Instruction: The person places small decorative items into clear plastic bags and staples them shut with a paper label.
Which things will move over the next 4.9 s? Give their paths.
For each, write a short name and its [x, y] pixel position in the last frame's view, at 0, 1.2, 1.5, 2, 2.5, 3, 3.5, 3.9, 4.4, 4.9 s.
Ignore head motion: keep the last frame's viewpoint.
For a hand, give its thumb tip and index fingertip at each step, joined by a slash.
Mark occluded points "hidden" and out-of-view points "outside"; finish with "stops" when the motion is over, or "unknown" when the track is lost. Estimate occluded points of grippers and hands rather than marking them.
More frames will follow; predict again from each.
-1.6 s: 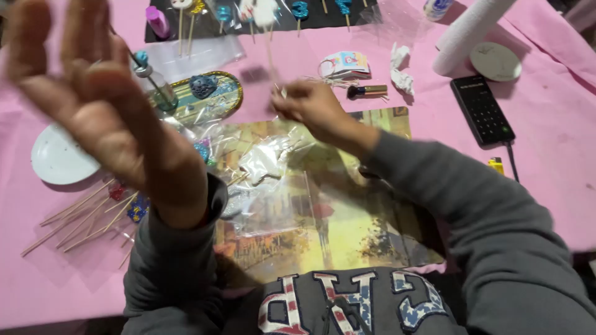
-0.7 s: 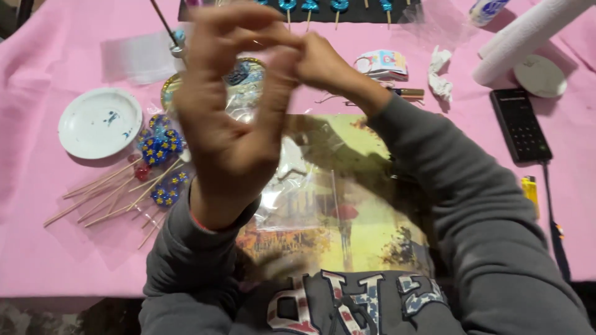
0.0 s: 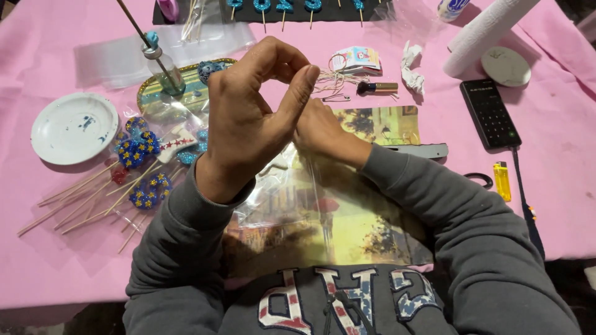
bagged white star candle: [277, 160] [345, 127] [340, 129] [340, 130] [380, 90] [336, 127] [338, 129] [334, 129] [347, 135] [366, 140]
left hand: [317, 74]/[306, 73] [338, 97]/[335, 87] [343, 92]/[337, 85] [344, 89]/[339, 80] [346, 99]/[346, 86] [336, 84]/[333, 84] [340, 87]/[339, 88] [342, 93]/[342, 94] [338, 97]/[333, 95] [332, 81]/[316, 43]
right hand: [294, 122]/[299, 121] [353, 75]/[359, 45] [370, 104]/[373, 87] [366, 102]/[370, 86] [435, 34]/[454, 26] [376, 91]/[388, 66] [355, 119]/[358, 108] [345, 127]/[347, 120] [381, 95]/[385, 79] [405, 82]/[442, 67]

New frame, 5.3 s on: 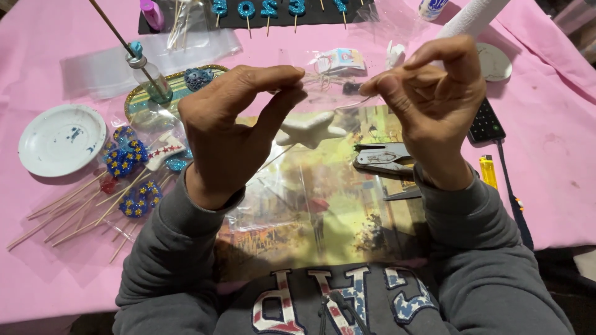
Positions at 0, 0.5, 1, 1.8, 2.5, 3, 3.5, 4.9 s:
bagged white star candle: [310, 128] [307, 120] [307, 127] [300, 127] [306, 113] [308, 125] [315, 132] [298, 130]
left hand: [306, 91]/[299, 72] [294, 81]/[290, 79] [305, 92]/[288, 63] [296, 83]/[296, 80] [299, 88]/[293, 80] [304, 90]/[302, 72] [314, 97]/[311, 79] [298, 93]/[300, 79]
right hand: [382, 83]/[416, 61] [357, 92]/[366, 73] [358, 93]/[385, 66] [345, 107]/[355, 77] [343, 90]/[349, 86] [347, 96]/[357, 69] [351, 88]/[351, 76] [340, 68]/[344, 62]

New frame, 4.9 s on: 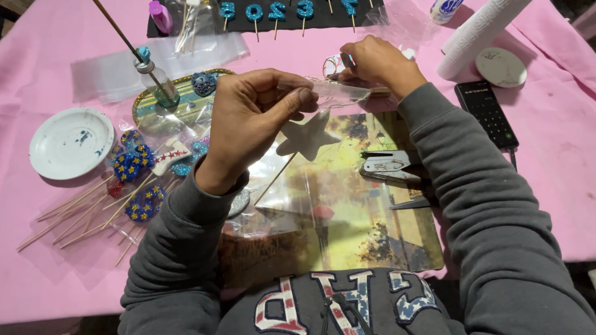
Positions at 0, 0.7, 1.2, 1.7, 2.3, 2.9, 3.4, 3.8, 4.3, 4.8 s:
bagged white star candle: [306, 136] [306, 135] [306, 136] [305, 136] [307, 138] [315, 145] [314, 148] [314, 147] [314, 157] [311, 157]
printed paper label: [348, 61] [352, 62] [350, 63] [351, 59] [371, 24] [353, 90] [342, 93] [346, 98] [342, 105] [342, 105]
left hand: [307, 98]/[309, 85] [307, 97]/[309, 84] [306, 97]/[308, 84] [306, 98]/[308, 84] [309, 102]/[311, 86] [319, 108]/[322, 96] [317, 109]/[321, 99] [321, 110]/[322, 100] [316, 106]/[318, 102] [318, 110]/[318, 103]
right hand: [349, 71]/[353, 66] [352, 73]/[348, 60] [346, 78]/[343, 59] [355, 72]/[347, 49] [385, 30]/[377, 25] [356, 93]/[348, 68] [343, 107]/[338, 80] [339, 110]/[338, 81] [342, 108]/[340, 85] [339, 110]/[335, 83]

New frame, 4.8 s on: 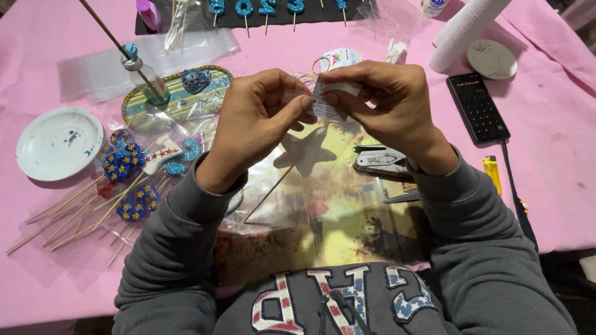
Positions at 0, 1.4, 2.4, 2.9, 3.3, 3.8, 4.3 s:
printed paper label: [333, 99] [328, 98] [343, 113] [340, 108] stops
metal plier stapler: [382, 160] [384, 161] [439, 59] [386, 104] [374, 110] [371, 112] [367, 113]
left hand: [310, 104]/[309, 98] [310, 109]/[309, 94] [321, 129]/[323, 112] [319, 120]/[326, 107] stops
right hand: [331, 105]/[326, 77] [401, 182]/[391, 142] [496, 76]/[439, 34] [429, 71]/[418, 66] [410, 83]/[381, 63] [406, 87]/[385, 69] [382, 74]/[394, 67]

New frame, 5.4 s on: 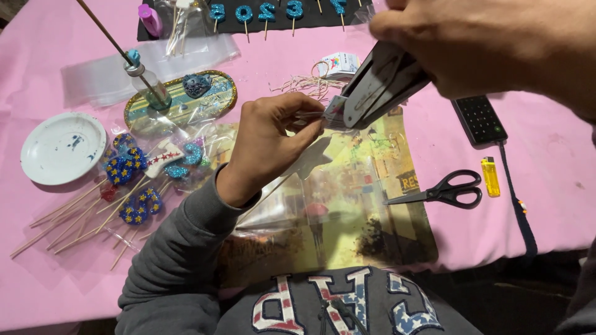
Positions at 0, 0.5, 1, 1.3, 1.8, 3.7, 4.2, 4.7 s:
bagged white star candle: [308, 154] [308, 157] [310, 156] [312, 155] [311, 148] hidden outside [179, 35]
printed paper label: [336, 113] [337, 114] [330, 115] [330, 116] [339, 94] hidden hidden hidden
metal plier stapler: [384, 86] [370, 110] [361, 115] [363, 114] [400, 155] stops
left hand: [323, 126]/[329, 113] [318, 126]/[328, 119] [325, 123]/[323, 120] [318, 126]/[322, 123] [310, 110]/[316, 96] [256, 20]/[255, 13] outside [266, 54]/[266, 49]
right hand: [426, 54]/[404, 41] [405, 79]/[394, 70] [376, 82]/[389, 68] [386, 83]/[383, 64] [417, 167]/[408, 142] [327, 188]/[320, 167] [312, 209]/[305, 198] [327, 188]/[324, 183]

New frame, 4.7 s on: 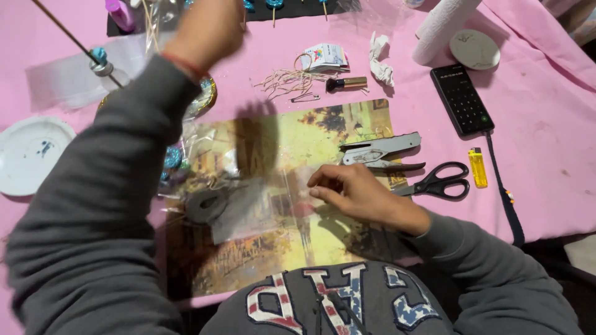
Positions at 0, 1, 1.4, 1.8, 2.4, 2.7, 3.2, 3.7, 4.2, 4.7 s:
bagged silver zero candle: [207, 205] [212, 208] [215, 203] [237, 197] [261, 192] [267, 192] [268, 179] [264, 174] [267, 170] [264, 156]
left hand: [247, 53]/[247, 49] [255, 170]/[233, 143] [242, 161]/[239, 159] [276, 133]/[266, 119] [288, 110]/[285, 102] [275, 103]/[245, 81] [281, 114]/[276, 94] [284, 107]/[271, 104] [267, 110]/[282, 103] [277, 116]/[274, 108]
right hand: [313, 191]/[310, 186] [300, 193]/[295, 161] [297, 198]/[303, 179] [292, 154]/[285, 104] [327, 112]/[326, 102] [339, 115]/[365, 100] [324, 129]/[335, 99] [317, 121]/[320, 111] [326, 116]/[323, 103] [306, 121]/[311, 108]

